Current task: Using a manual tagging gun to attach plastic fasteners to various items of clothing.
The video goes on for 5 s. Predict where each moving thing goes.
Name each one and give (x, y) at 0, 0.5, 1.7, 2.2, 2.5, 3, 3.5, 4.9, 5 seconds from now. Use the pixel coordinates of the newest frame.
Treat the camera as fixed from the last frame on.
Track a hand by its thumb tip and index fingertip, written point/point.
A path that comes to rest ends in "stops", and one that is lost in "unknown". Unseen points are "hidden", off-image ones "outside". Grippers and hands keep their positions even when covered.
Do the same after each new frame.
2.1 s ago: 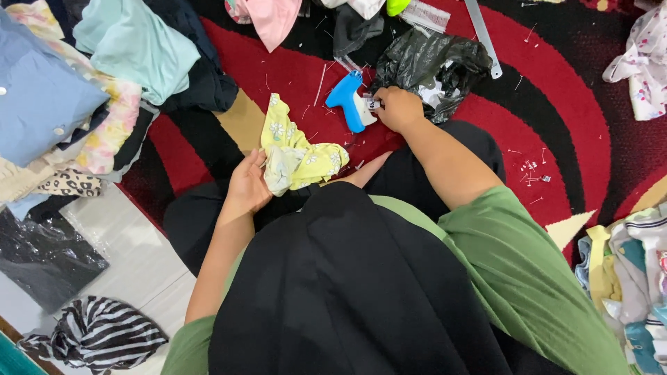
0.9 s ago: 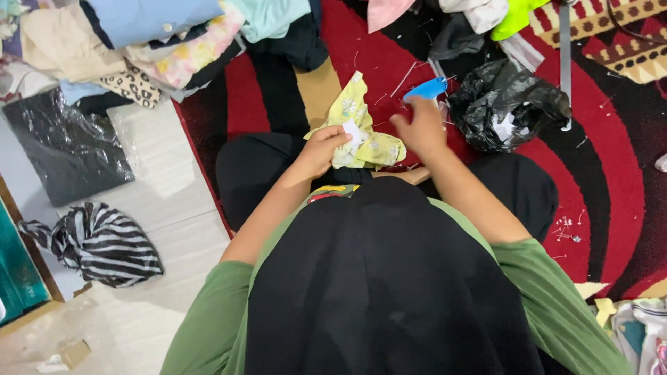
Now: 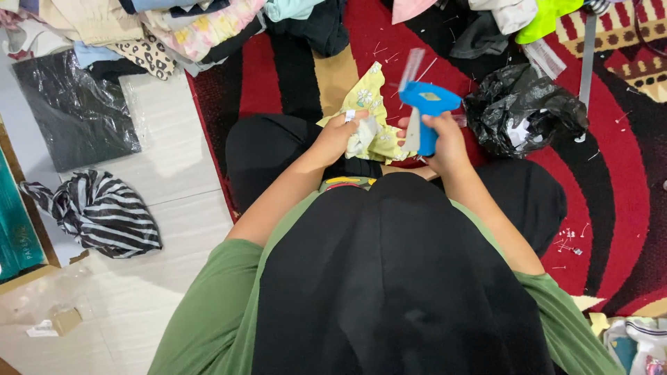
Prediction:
yellow floral garment: (370, 117) (366, 115) (368, 101) (367, 97) (368, 95) (370, 114) (368, 110) stops
blue tagging gun: (427, 107) (402, 124) (372, 130) (371, 128) (375, 124) (424, 115) (409, 126) (402, 129) (402, 129)
left hand: (356, 121)/(368, 113) (351, 116)/(357, 114) (350, 120)/(354, 120) (352, 121)/(355, 118) (355, 122)/(361, 119) (355, 112)/(358, 99) (351, 122)/(361, 93) (359, 123)/(361, 99) (359, 123)/(361, 100)
right hand: (428, 120)/(426, 106) (401, 127)/(400, 126) (369, 141)/(378, 124) (366, 139)/(375, 122) (367, 135)/(378, 118) (416, 115)/(411, 117) (397, 126)/(393, 129) stops

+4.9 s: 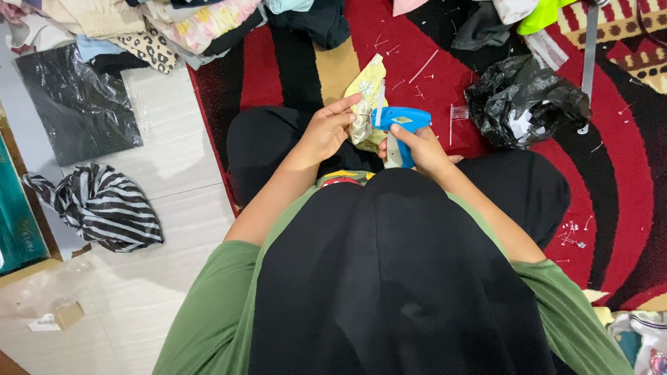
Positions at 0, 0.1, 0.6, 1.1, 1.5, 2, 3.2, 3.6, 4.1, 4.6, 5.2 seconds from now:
left hand: (358, 118)/(360, 95) (358, 119)/(360, 95) (364, 123)/(360, 94) (363, 122)/(356, 96) (364, 123)/(358, 98) (361, 114)/(354, 94) (360, 116)/(357, 100) (360, 116)/(357, 100) (362, 119)/(362, 102) (366, 119)/(367, 109) (367, 125)/(365, 115)
right hand: (392, 124)/(388, 129) (393, 125)/(389, 129) (388, 126)/(388, 129) (382, 129)/(387, 130) (384, 126)/(386, 129) (387, 123)/(389, 125) (390, 125)/(382, 133) (392, 126)/(385, 135) (390, 128)/(383, 137) (390, 124)/(380, 138) (386, 125)/(383, 144)

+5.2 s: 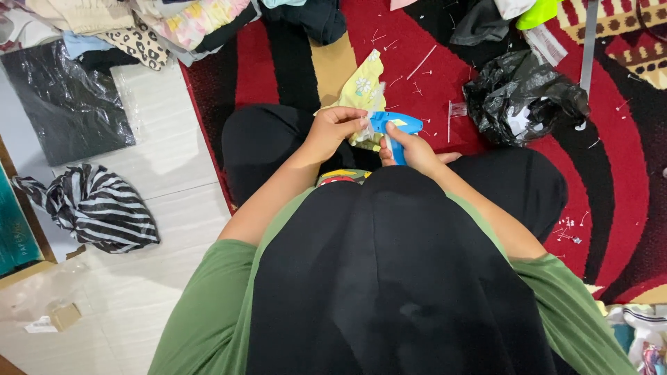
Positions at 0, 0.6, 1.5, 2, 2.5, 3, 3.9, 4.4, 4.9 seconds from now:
yellow floral garment: (364, 92) (370, 110) (380, 109) (368, 99) (386, 87) (493, 14) (395, 60) (367, 60) (352, 92)
blue tagging gun: (395, 128) (443, 105) (458, 121) stops
left hand: (366, 121)/(364, 111) (347, 95)/(345, 93) (338, 106)/(348, 87) (307, 62)/(326, 48) (327, 106)/(310, 56) outside (346, 144)/(365, 129) (262, 73)/(268, 53) (168, 170)/(170, 154)
right hand: (385, 122)/(382, 141) (436, 97)/(428, 107) (424, 101)/(417, 91) (434, 93)/(413, 81) (483, 79)/(483, 67) outside (401, 119)/(404, 123) (496, 53)/(506, 23) (533, 121)/(536, 104)

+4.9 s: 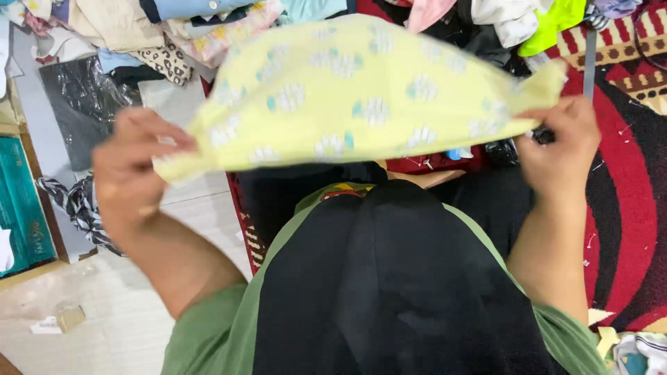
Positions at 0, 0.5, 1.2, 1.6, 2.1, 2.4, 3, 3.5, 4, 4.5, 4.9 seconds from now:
yellow floral garment: (354, 99) (347, 129) (337, 112) (331, 73) (332, 122) (337, 113) (337, 134) (340, 134) (350, 137) (334, 131) (336, 146)
left hand: (183, 163)/(187, 147) (240, 102)/(252, 129) (212, 93)/(216, 88) (145, 120)/(137, 106) (222, 164)/(224, 153) (194, 158)/(194, 145) (226, 204)/(220, 186) (289, 89)/(284, 77) (303, 90)/(305, 85) (250, 106)/(255, 93) (270, 183)/(276, 171)
right hand: (520, 131)/(522, 115) (440, 143)/(446, 134) (460, 99)/(457, 86) (500, 60)/(498, 45) (446, 126)/(454, 119) (495, 94)/(495, 84) (454, 152)/(460, 136) (400, 92)/(397, 90) (400, 102)/(385, 77) (424, 103)/(425, 98) (439, 153)/(440, 136)

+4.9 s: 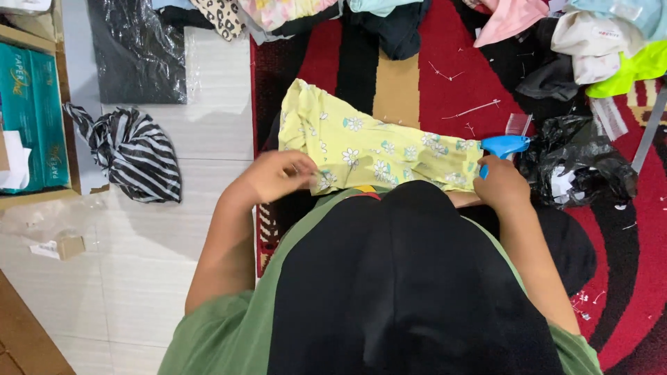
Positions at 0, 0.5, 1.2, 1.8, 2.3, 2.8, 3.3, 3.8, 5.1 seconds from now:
yellow floral garment: (370, 148) (370, 147) (368, 142) (368, 144) (372, 141) (373, 146) (330, 140) (341, 132) outside
left hand: (305, 181)/(313, 169) (334, 148)/(328, 121) (328, 203)/(339, 161) (313, 182)/(318, 178) (310, 170)/(317, 157) (353, 174)/(349, 143) (268, 138)/(255, 120) (299, 121)/(331, 142) (373, 66)/(361, 76)
right hand: (478, 182)/(482, 164) (447, 161)/(479, 158) (464, 170)/(480, 158) (464, 169)/(488, 156) (461, 170)/(484, 157) (469, 154)/(483, 143) (379, 115)/(384, 88) (386, 121)/(388, 113) (451, 172)/(449, 164)

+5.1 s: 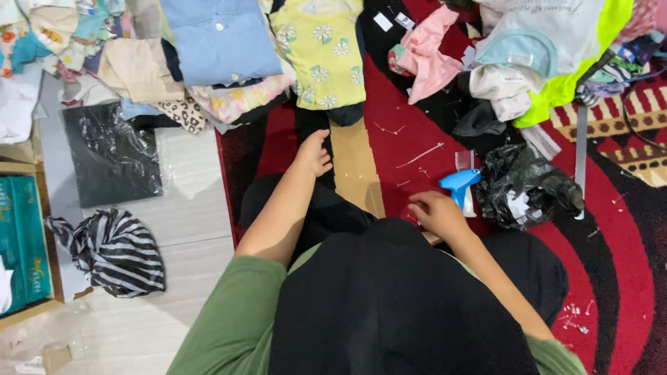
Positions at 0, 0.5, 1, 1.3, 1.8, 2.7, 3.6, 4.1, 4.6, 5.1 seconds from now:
pink garment: (427, 55) (433, 52) (420, 113) (395, 178) (397, 177) (406, 205) (416, 198) (409, 189) (389, 191) (390, 195)
left hand: (328, 130)/(321, 139) (389, 196)/(383, 185) (368, 157)/(363, 169) (374, 185)/(369, 171) (377, 156)/(363, 155) (382, 204)/(381, 204) (352, 169)/(347, 173) (345, 165)/(352, 170) (361, 188)/(361, 185) (364, 183)/(363, 177)
right hand: (414, 208)/(411, 201) (401, 117)/(403, 102) (397, 187)/(395, 189) (401, 205)/(402, 195) (386, 198)/(384, 199) (442, 196)/(437, 189) (463, 183)/(445, 190) (457, 180)/(451, 187) (438, 209)/(451, 192) (444, 192)/(470, 169)

